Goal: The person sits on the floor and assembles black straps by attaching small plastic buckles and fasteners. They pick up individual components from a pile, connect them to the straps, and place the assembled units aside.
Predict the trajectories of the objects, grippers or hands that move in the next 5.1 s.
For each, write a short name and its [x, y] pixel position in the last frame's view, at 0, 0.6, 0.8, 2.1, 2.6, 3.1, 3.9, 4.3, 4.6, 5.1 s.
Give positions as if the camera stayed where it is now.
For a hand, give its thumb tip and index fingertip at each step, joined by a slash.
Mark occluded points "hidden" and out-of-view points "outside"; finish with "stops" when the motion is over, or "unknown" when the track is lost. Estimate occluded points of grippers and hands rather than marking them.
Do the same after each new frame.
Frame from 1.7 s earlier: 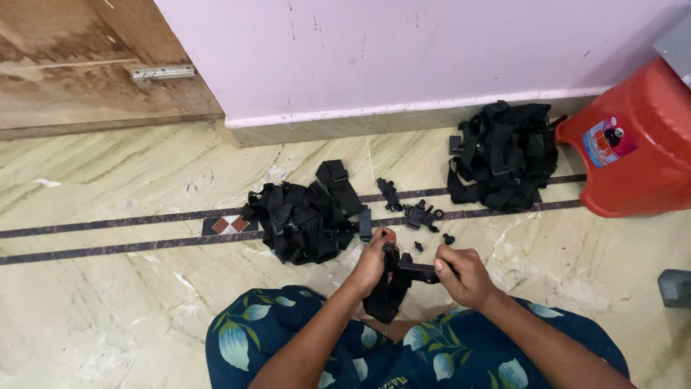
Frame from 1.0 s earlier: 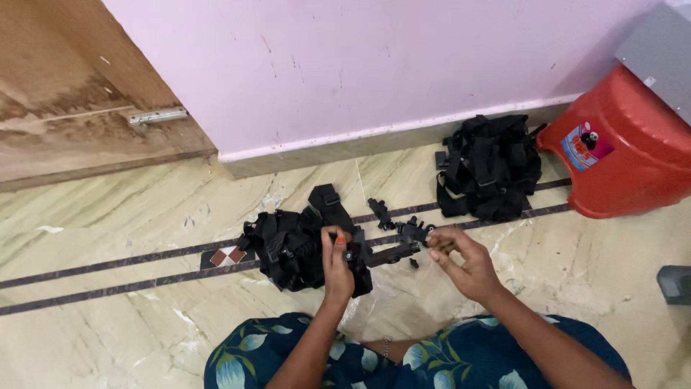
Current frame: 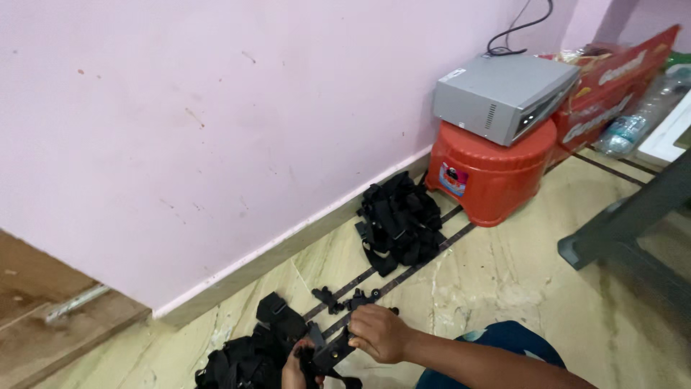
black head strap with phone clamp: [326, 362] [314, 353] [324, 350] [332, 360] [348, 370] [346, 369] [336, 358] [347, 368] [329, 360] [364, 386]
left hand: [298, 337]/[312, 341] [284, 334]/[286, 326] [293, 330]/[298, 324] [298, 346]/[306, 340] [313, 350]/[317, 342] [313, 347]/[313, 340] [308, 345]/[304, 339] [310, 347]/[317, 343] [302, 349]/[300, 344] [324, 360]/[333, 359]
right hand: [349, 343]/[354, 331] [354, 330]/[357, 338] [355, 322]/[359, 331] [361, 320]/[356, 312] [368, 320]/[373, 316] [371, 294]/[374, 294] [361, 313]/[370, 326] [361, 326]/[366, 327] [361, 312]/[376, 332] [363, 318]/[376, 331]

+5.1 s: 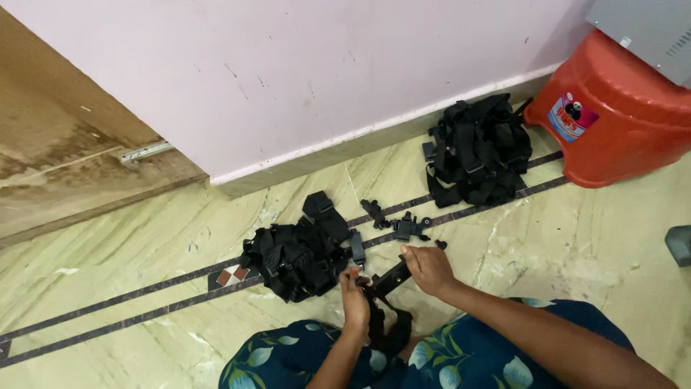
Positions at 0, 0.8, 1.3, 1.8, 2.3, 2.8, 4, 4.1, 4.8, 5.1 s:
black head strap with phone clamp: [384, 307] [334, 229] [315, 236] [315, 227] [315, 227] [315, 227] hidden hidden hidden hidden
black head strap with phone clamp: hidden hidden hidden hidden [465, 160] [481, 168] [399, 208] [393, 218] [428, 266] [412, 272]
left hand: [351, 272]/[359, 273] [322, 231]/[307, 230] [327, 248]/[312, 229] [361, 271]/[364, 250] [442, 210]/[431, 193] [473, 142]/[462, 143] [316, 174]/[320, 166] [322, 198]/[327, 188] [432, 273]/[429, 248] [416, 269]/[406, 262]
right hand: [402, 248]/[412, 263] [418, 233]/[418, 251] [429, 216]/[432, 225] [434, 229]/[440, 229] [477, 189]/[478, 191] [497, 183]/[497, 181] [440, 232]/[424, 223] [439, 239]/[423, 225] [443, 281]/[422, 265] [428, 264]/[416, 250]

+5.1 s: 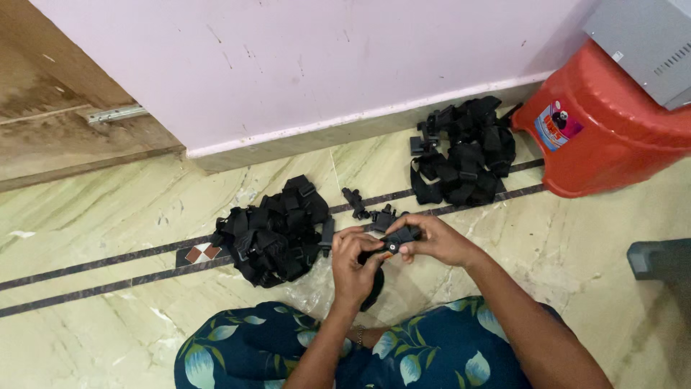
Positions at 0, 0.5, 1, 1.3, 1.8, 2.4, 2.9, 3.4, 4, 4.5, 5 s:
black head strap with phone clamp: [382, 257] [371, 231] [380, 239] [376, 271] [369, 247] [383, 279] [380, 281] [367, 262] [284, 218] [288, 229] [294, 222]
left hand: [387, 254]/[377, 246] [381, 246]/[374, 249] [383, 254]/[380, 244] [383, 249]/[378, 238] [364, 228]/[366, 222] [368, 236]/[390, 239] [375, 240]/[397, 247] [341, 228]/[361, 222] [254, 188]/[271, 186] [273, 205]/[266, 202] [290, 198]/[292, 200]
right hand: [399, 250]/[389, 235] [388, 243]/[383, 222] [400, 230]/[391, 222] [389, 234]/[380, 230] [381, 239]/[372, 233] [401, 218]/[391, 202] [400, 218]/[395, 218] [394, 219]/[374, 232] [355, 270]/[340, 250] [368, 256]/[361, 250] [440, 194]/[436, 191]

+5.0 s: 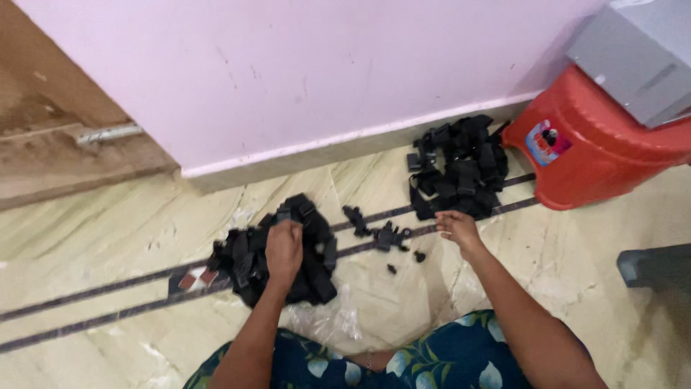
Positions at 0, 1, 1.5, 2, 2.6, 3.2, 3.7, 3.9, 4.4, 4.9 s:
black head strap with phone clamp: [441, 191] [441, 191] [437, 184] [433, 160] [371, 240] [385, 261] [372, 287] [373, 278] [368, 267] [364, 271]
left hand: [297, 226]/[298, 228] [275, 220]/[290, 218] [315, 219]/[325, 218] [333, 222]/[343, 219] [347, 231]/[363, 227] [359, 234]/[361, 222] [379, 247]/[387, 254] [387, 247]/[391, 257] [391, 266]/[372, 233] [365, 248]/[368, 249]
right hand: [440, 216]/[436, 213] [431, 204]/[427, 205] [451, 214]/[440, 197] [453, 156]/[452, 151] [411, 207]/[398, 198] [413, 268]/[411, 259] [391, 229]/[384, 227] [390, 216]/[387, 219] [382, 222]/[394, 226] [395, 210]/[413, 231]

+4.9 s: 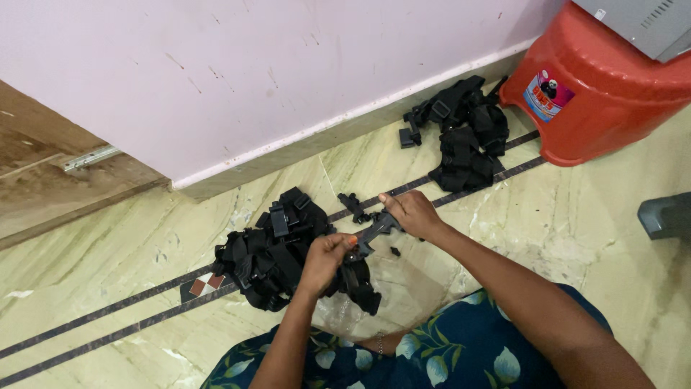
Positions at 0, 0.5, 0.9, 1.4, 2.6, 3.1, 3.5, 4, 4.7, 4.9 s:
black head strap with phone clamp: [361, 261] [354, 244] [349, 251] [335, 246] stops
left hand: [354, 241]/[359, 240] [349, 232]/[337, 215] [328, 229]/[340, 227] [315, 222]/[320, 217] [315, 222]/[316, 214] [316, 222]/[318, 217] stops
right hand: [381, 197]/[404, 216] [388, 188]/[388, 211] [376, 196]/[389, 210] [372, 211]/[370, 202] [381, 194]/[377, 205] [376, 205]/[374, 197] [376, 208]/[375, 202] [378, 209]/[373, 200] [381, 198]/[380, 204] [383, 206]/[378, 193]

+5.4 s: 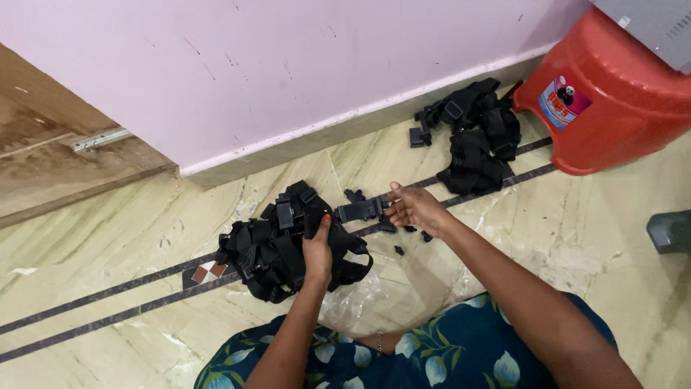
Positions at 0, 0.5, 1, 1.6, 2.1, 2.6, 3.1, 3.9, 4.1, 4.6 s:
black head strap with phone clamp: [345, 240] [346, 240] [348, 240] [346, 241] [345, 235] [359, 249] [351, 244] [344, 247] stops
left hand: [326, 217]/[330, 214] [328, 217]/[333, 217] [329, 217]/[334, 217] [329, 217]/[333, 216] [328, 218]/[323, 206] [359, 268]/[359, 243] [338, 235]/[347, 230] [325, 231]/[345, 222] stops
right hand: [394, 189]/[389, 202] [388, 205]/[387, 200] [390, 205]/[388, 195] [394, 199]/[390, 200] [398, 205]/[397, 198] [395, 209]/[387, 203] [398, 191]/[398, 194] [401, 200]/[400, 193] [403, 186]/[403, 189] [403, 200]/[403, 196]

